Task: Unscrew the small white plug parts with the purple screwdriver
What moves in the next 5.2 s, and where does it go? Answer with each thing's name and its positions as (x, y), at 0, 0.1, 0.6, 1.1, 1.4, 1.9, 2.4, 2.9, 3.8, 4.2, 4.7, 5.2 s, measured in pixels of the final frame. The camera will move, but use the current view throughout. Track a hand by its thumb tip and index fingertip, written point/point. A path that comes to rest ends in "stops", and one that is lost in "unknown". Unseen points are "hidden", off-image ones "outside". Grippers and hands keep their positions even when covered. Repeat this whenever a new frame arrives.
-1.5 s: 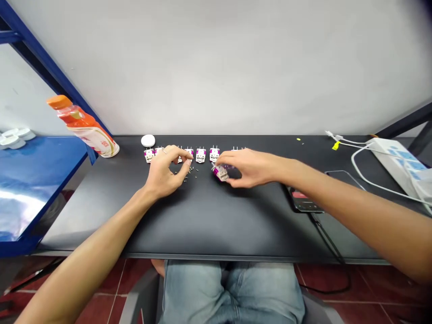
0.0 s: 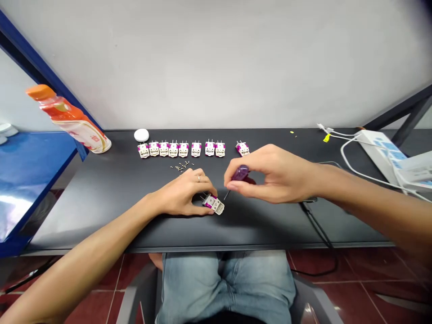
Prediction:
purple screwdriver: (239, 175) (234, 178) (228, 172) (231, 168) (215, 174) (213, 168) (212, 170) (212, 172) (215, 170) (215, 172) stops
white and magenta plug part: (214, 204) (213, 199) (212, 195) (211, 192) (208, 185) stops
left hand: (213, 212)/(215, 200) (212, 207)/(213, 195) (212, 203)/(211, 190) (211, 199)/(209, 188) (209, 192)/(203, 182) (208, 191)/(206, 180) (209, 192)/(204, 182) stops
right hand: (226, 187)/(231, 192) (223, 189)/(228, 193) (219, 182)/(222, 185) (223, 180)/(224, 181) (213, 166)/(227, 172) (208, 174)/(218, 174) (211, 172)/(214, 175) (211, 172)/(215, 177) (215, 171)/(221, 175) (216, 171)/(224, 176) (214, 171)/(222, 174) (212, 173)/(218, 174)

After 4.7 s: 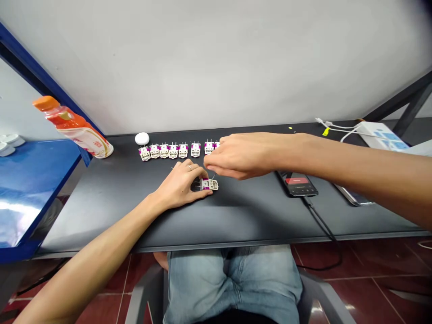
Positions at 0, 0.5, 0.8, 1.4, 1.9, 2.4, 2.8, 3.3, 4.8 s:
left hand: (210, 191)/(205, 181) (211, 192)/(205, 182) (211, 192)/(205, 182) (211, 191)/(205, 181) (211, 192)/(205, 182) (200, 170)/(200, 173) (211, 190)/(207, 178) stops
right hand: (213, 170)/(221, 173) (212, 171)/(218, 173) (216, 170)/(223, 174) (219, 171)/(226, 177) (223, 168)/(229, 173) (223, 167)/(224, 173) (221, 179)/(223, 180) (217, 180)/(218, 179) (214, 180)/(213, 181)

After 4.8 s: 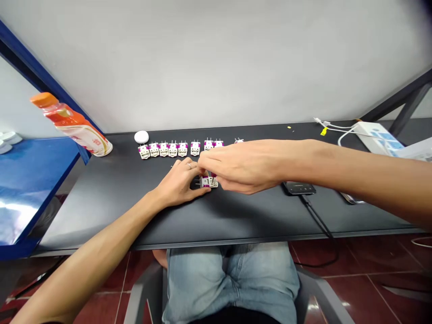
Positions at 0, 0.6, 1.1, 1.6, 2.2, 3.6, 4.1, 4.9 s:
purple screwdriver: (215, 176) (215, 175) (216, 175) (215, 179) (216, 178) (212, 182) (236, 141) (221, 184)
white and magenta plug part: (209, 182) (209, 182) (209, 182) (209, 182) (208, 181) (209, 182) (229, 147) (228, 147)
white and magenta plug part: (240, 140) (240, 140) (240, 140) (240, 140) (240, 140) (240, 140) (240, 140) (219, 188)
left hand: (209, 188)/(207, 178) (208, 188)/(206, 179) (208, 188)/(207, 178) (207, 187)/(205, 178) (207, 186)/(205, 179) (177, 151)/(183, 149) (181, 154)/(185, 152) (195, 166)/(199, 160)
right hand: (214, 178)/(212, 180) (213, 178)/(207, 174) (217, 179)/(207, 178) (219, 174)/(225, 179) (217, 175)/(218, 179) (220, 185)/(199, 181) (232, 154)/(232, 142) (212, 196)/(214, 191)

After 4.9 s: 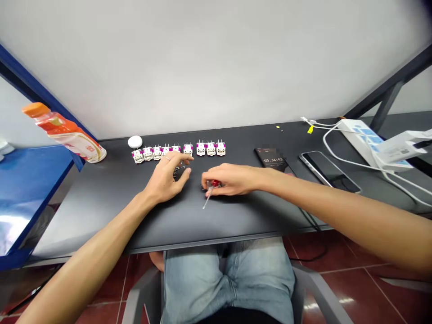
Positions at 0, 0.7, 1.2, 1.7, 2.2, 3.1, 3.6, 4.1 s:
white and magenta plug part: (208, 188) (200, 193) stops
left hand: (188, 168)/(192, 162) (201, 198)/(202, 190) (203, 199)/(202, 190) (204, 198)/(202, 190) (204, 198)/(200, 190) (204, 198)/(202, 190) stops
right hand: (205, 197)/(207, 192) (214, 179)/(223, 186) (212, 182)/(224, 187) (212, 184)/(223, 189) (209, 186)/(200, 188) (208, 186)/(210, 188) (207, 186)/(205, 187) (205, 192)/(200, 188)

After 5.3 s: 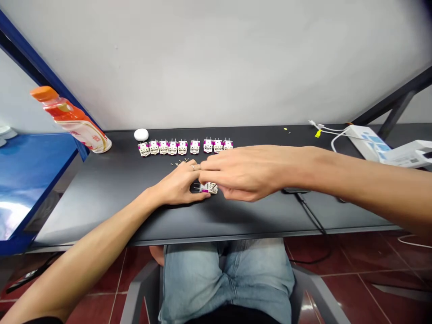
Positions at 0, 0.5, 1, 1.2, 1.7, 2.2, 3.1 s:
purple screwdriver: (216, 184) hidden hidden hidden (224, 161) (243, 161) (240, 172)
white and magenta plug part: (209, 187) (209, 187) (209, 186) (209, 185) (208, 185) (239, 165) (241, 146)
left hand: (209, 193)/(208, 186) (210, 193)/(209, 185) (211, 195)/(211, 183) (211, 194)/(216, 181) (195, 168)/(195, 171) (188, 161)/(189, 157) (204, 191)/(197, 168)
right hand: (217, 185)/(207, 187) (219, 188)/(205, 189) (218, 180)/(215, 184) (217, 181)/(211, 183) (229, 160)/(214, 161) (235, 168)/(244, 169) (236, 171)/(230, 168)

